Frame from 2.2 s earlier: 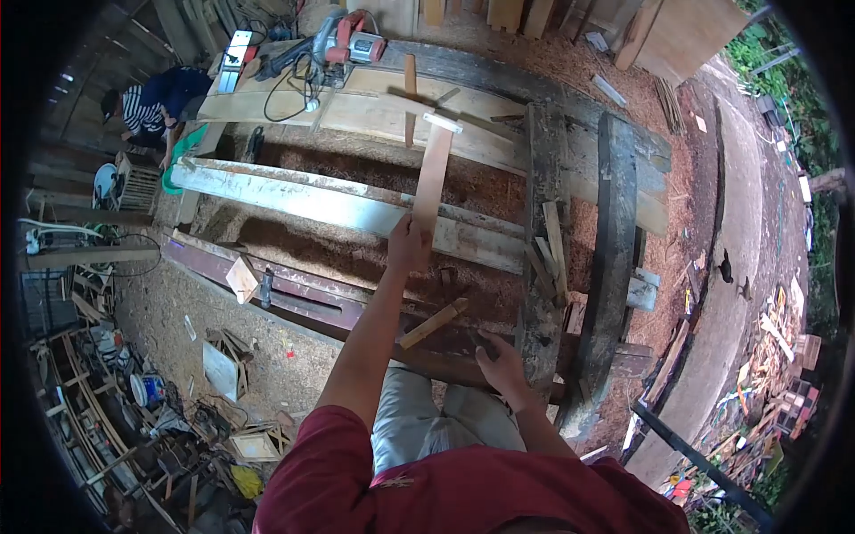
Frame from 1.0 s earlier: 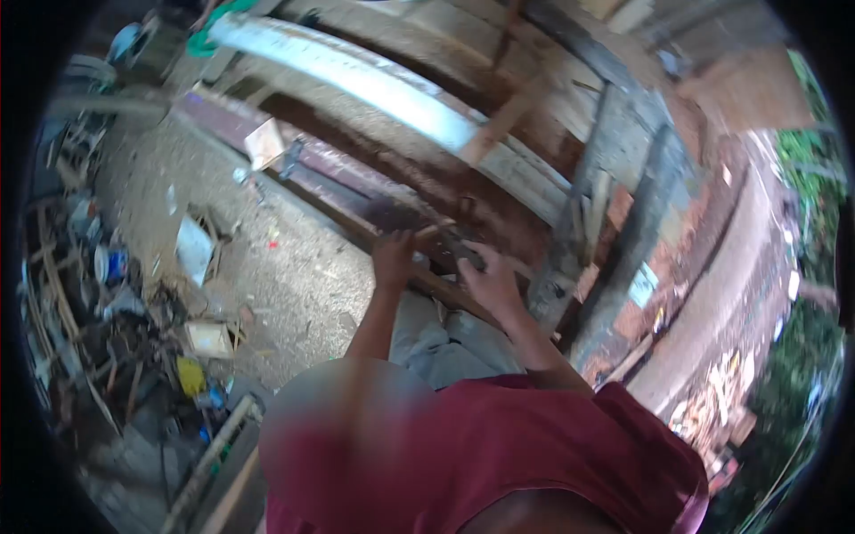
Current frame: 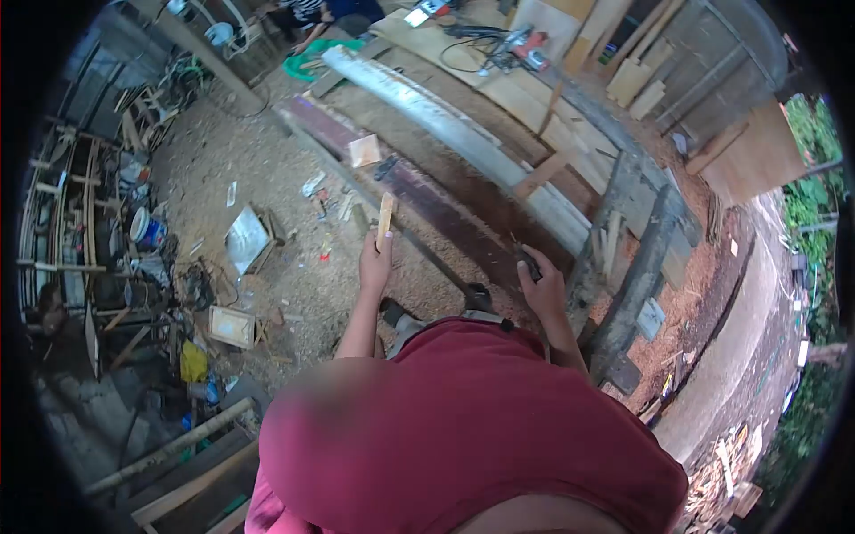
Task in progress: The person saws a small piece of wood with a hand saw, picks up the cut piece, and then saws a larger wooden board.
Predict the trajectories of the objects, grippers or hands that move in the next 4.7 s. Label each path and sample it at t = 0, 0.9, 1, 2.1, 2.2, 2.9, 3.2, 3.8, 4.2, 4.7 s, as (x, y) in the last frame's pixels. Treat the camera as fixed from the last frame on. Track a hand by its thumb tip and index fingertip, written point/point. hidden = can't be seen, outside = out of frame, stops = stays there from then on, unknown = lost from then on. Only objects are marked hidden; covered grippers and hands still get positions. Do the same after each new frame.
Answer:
small pointed wooden stick: (385, 220) (258, 277) (258, 274) (254, 148) (257, 143) (276, 126) (274, 126) (263, 128) (244, 203) (246, 269)
dark-handled hand saw: (521, 250) (381, 246) (380, 249) (330, 121) stops
left hand: (388, 234)/(384, 238) (279, 282)/(273, 276) (279, 281)/(275, 275) (258, 164)/(266, 169) (261, 158)/(268, 165) (279, 140)/(283, 146) (278, 142)/(279, 148) (267, 147)/(270, 154) (253, 218)/(254, 231) (262, 279)/(262, 291)
right hand: (522, 264)/(526, 249) (379, 267)/(369, 244) (377, 269)/(368, 245) (342, 128)/(332, 115) (343, 126)/(333, 114) (349, 132)/(342, 117) (346, 127)/(343, 113) (283, 118)/(284, 128) (269, 184)/(268, 198) (264, 237)/(269, 255)

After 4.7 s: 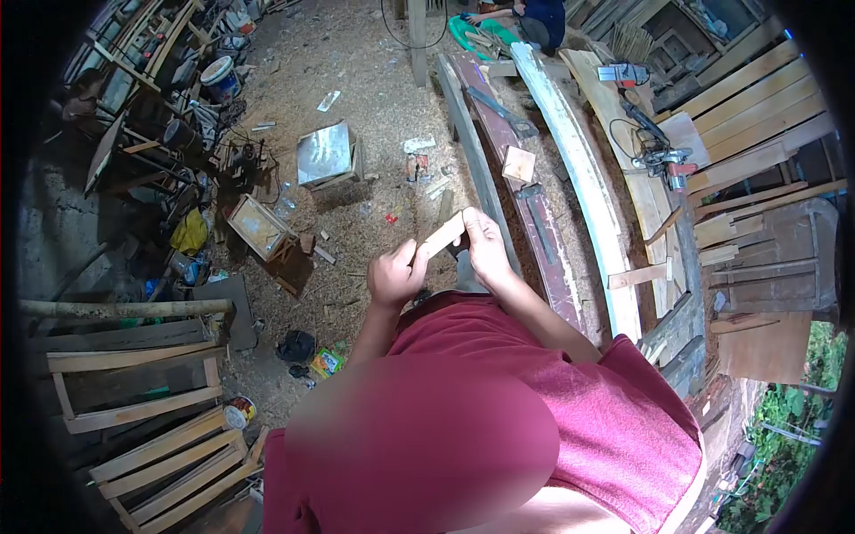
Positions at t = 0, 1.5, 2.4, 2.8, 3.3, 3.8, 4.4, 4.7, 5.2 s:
small pointed wooden stick: (442, 236) (422, 213) (422, 242) (439, 224) (463, 178) (479, 146) (489, 134) (490, 135) (509, 195)
dark-handled hand saw: (501, 112) (501, 112) (501, 112) (501, 112) (501, 112) (501, 112) (519, 112) (571, 119) (576, 306)
left hand: (425, 247)/(412, 257) (407, 229)/(395, 230) (411, 266)/(390, 242) (434, 245)/(420, 230) (458, 195)/(448, 190) (481, 156)/(469, 152) (487, 141)/(476, 137) (482, 144)/(475, 137) (498, 199)/(499, 192)
right hand: (466, 209)/(455, 230) (447, 205)/(456, 186) (471, 230)/(458, 219) (516, 229)/(510, 219) (539, 186)/(538, 183) (518, 133)/(522, 128) (522, 122)/(529, 122) (569, 143)/(572, 155) (561, 337)/(553, 343)

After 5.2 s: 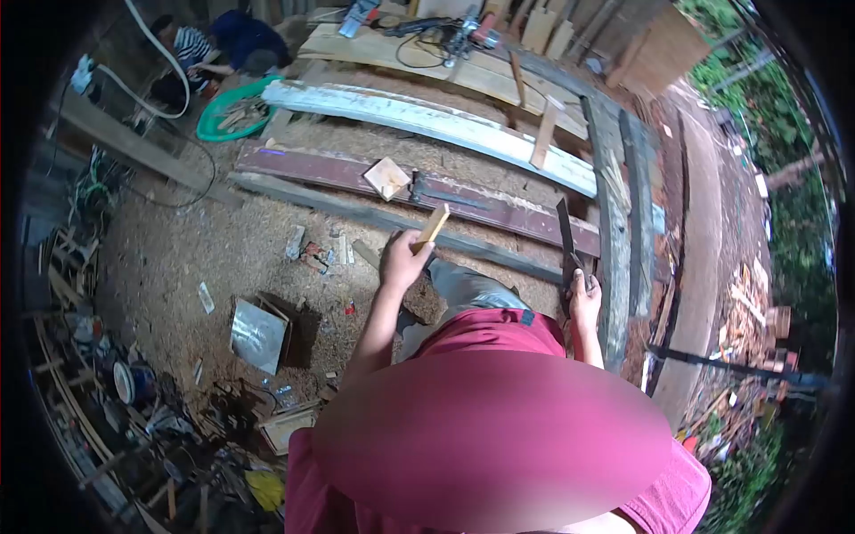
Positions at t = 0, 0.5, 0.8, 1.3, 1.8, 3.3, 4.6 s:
small pointed wooden stick: (430, 228) (423, 259) (503, 240) (541, 216) (532, 219) stops
dark-handled hand saw: (569, 246) (584, 250) (602, 254) (586, 247) (563, 235) (559, 240) (561, 244)
left hand: (429, 242)/(421, 234) (421, 275)/(416, 269) (502, 252)/(498, 238) (541, 219)/(543, 212) (538, 199)/(532, 198) (535, 200)/(524, 205) (539, 204)/(525, 202)
right hand: (579, 269)/(576, 276) (586, 273)/(584, 278) (606, 277)/(603, 280) (590, 280)/(590, 280) (571, 262)/(568, 268) (563, 266)/(561, 269) (563, 268)/(562, 274)

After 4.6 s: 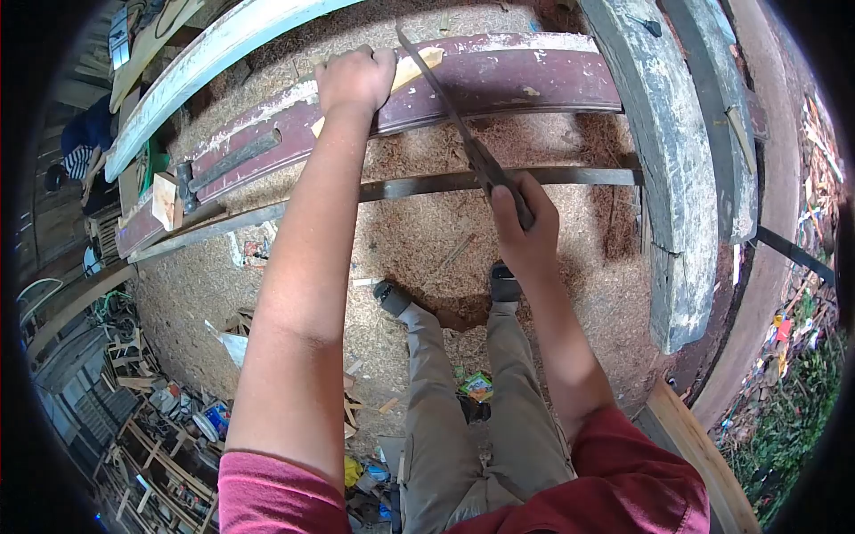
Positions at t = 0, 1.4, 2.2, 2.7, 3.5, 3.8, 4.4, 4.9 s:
small pointed wooden stick: (390, 81) (387, 78) (396, 81) (396, 92) (390, 100) (387, 95) stops
dark-handled hand saw: (461, 127) (462, 116) (476, 146) (465, 147) (447, 123) (435, 91) (454, 129) (434, 97)
left hand: (380, 52)/(367, 64) (379, 54)/(366, 65) (387, 58)/(360, 43) (373, 45)/(368, 68) (371, 45)/(370, 65) (369, 39)/(369, 58) stops
right hand: (496, 193)/(502, 207) (501, 174)/(505, 187) (509, 210)/(513, 227) (498, 223)/(495, 235) (472, 176)/(480, 197) (457, 138)/(467, 159) (466, 161)/(475, 187) (449, 121)/(462, 145)

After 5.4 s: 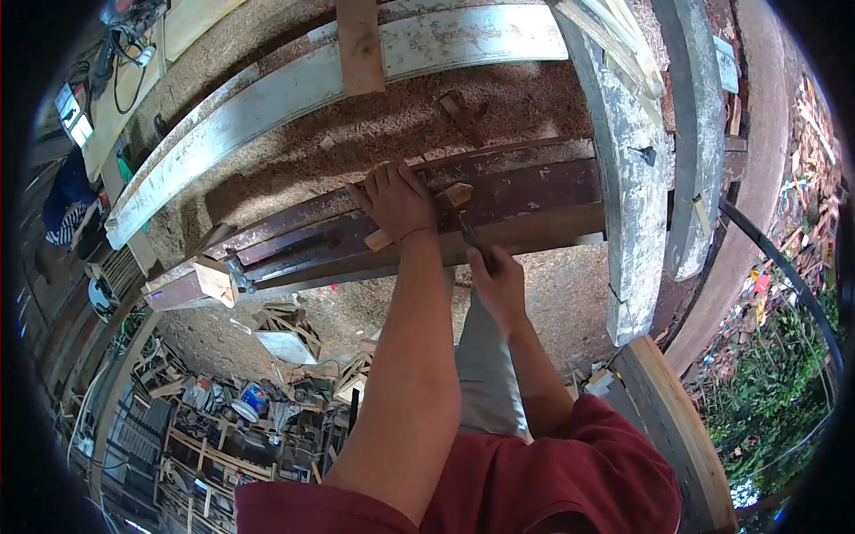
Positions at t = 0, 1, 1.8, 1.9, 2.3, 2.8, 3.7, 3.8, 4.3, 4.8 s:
dark-handled hand saw: (458, 216) (469, 241) (474, 246) (464, 228) (464, 230) (466, 231) (474, 251) (471, 245) (458, 222) (465, 227)
right hand: (472, 253)/(477, 263) (487, 284)/(494, 296) (489, 289)/(496, 299) (480, 264)/(489, 276) (478, 266)/(486, 274) (482, 270)/(487, 280) (490, 291)/(498, 304) (488, 281)/(495, 295) (470, 249)/(478, 261) (475, 258)/(485, 271)

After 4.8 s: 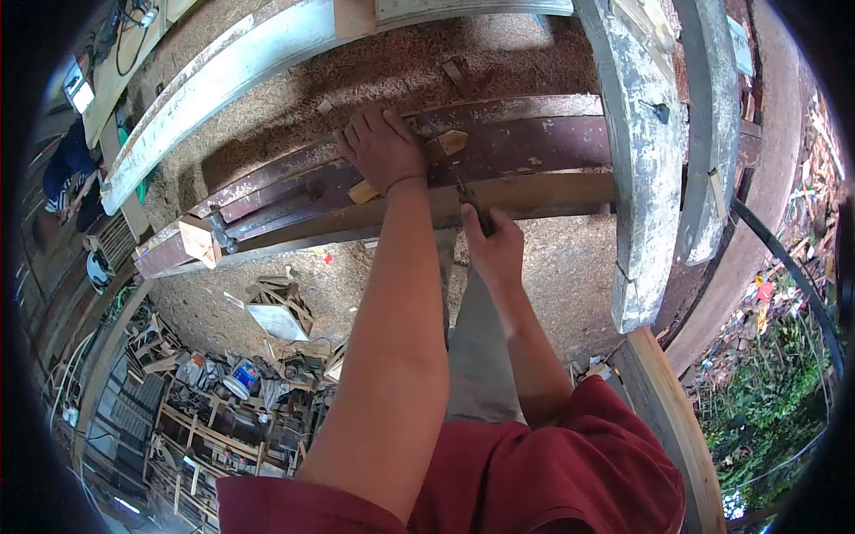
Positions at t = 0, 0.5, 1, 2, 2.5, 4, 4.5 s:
small pointed wooden stick: (414, 164) (413, 164) (414, 165) (415, 163) (415, 164) (407, 148) (396, 144)
dark-handled hand saw: (458, 180) (467, 175) (454, 168) (464, 191) (466, 205) (492, 236) (463, 168)
left hand: (387, 114)/(379, 110) (389, 112)/(380, 109) (391, 113)/(383, 111) (393, 111)/(388, 114) (393, 113)/(386, 115) (365, 103)/(354, 107) (349, 105)/(342, 112)
right hand: (467, 213)/(479, 231) (479, 215)/(480, 232) (467, 204)/(474, 223) (478, 228)/(486, 246) (483, 250)/(490, 269) (494, 284)/(504, 269) (505, 206)/(528, 222)

